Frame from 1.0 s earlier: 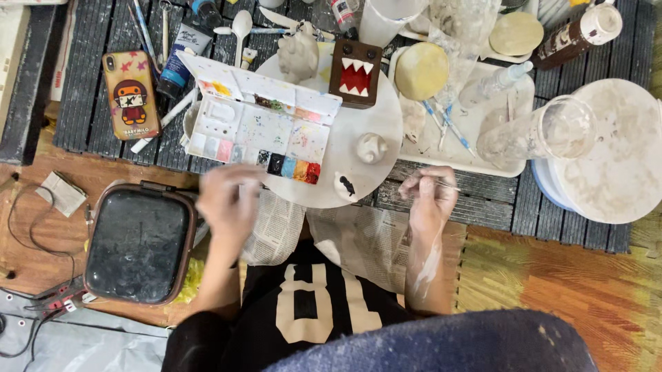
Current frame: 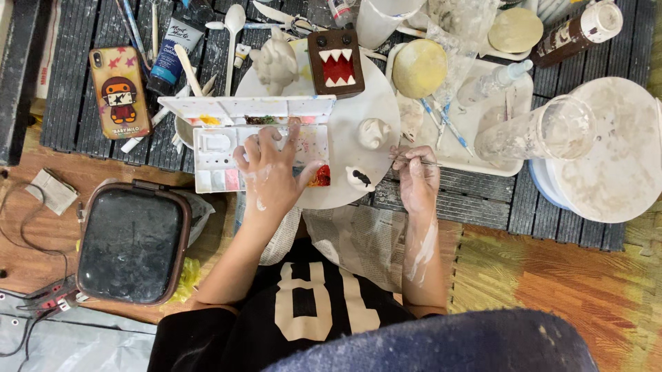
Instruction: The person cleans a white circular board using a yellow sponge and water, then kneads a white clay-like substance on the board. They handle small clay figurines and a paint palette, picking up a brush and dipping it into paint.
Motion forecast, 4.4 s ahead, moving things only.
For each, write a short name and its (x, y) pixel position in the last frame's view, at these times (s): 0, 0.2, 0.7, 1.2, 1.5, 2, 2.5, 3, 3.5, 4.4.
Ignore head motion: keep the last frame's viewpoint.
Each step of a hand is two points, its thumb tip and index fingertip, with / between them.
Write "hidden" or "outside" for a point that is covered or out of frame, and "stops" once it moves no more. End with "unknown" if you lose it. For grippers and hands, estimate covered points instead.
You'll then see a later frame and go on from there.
thin paintbrush: (416, 160) (417, 160) (425, 154) (321, 206) (330, 195) (309, 185) (299, 178) (306, 180) (293, 175) (302, 178)
left hand: (320, 164)/(292, 122) (321, 161)/(291, 120) (301, 180)/(277, 149) (277, 189)/(261, 180) (285, 189)/(269, 176) (284, 193)/(264, 172) (286, 196)/(269, 177) (284, 196)/(268, 179) (286, 197)/(271, 178) (291, 198)/(276, 179)
right hand: (412, 161)/(408, 157) (412, 160)/(409, 157) (421, 156)/(416, 149) (314, 210)/(315, 201) (316, 192)/(317, 188) (304, 190)/(307, 178) (292, 183)/(295, 172) (296, 179)/(301, 175) (286, 180)/(290, 171) (292, 183)/(297, 168)

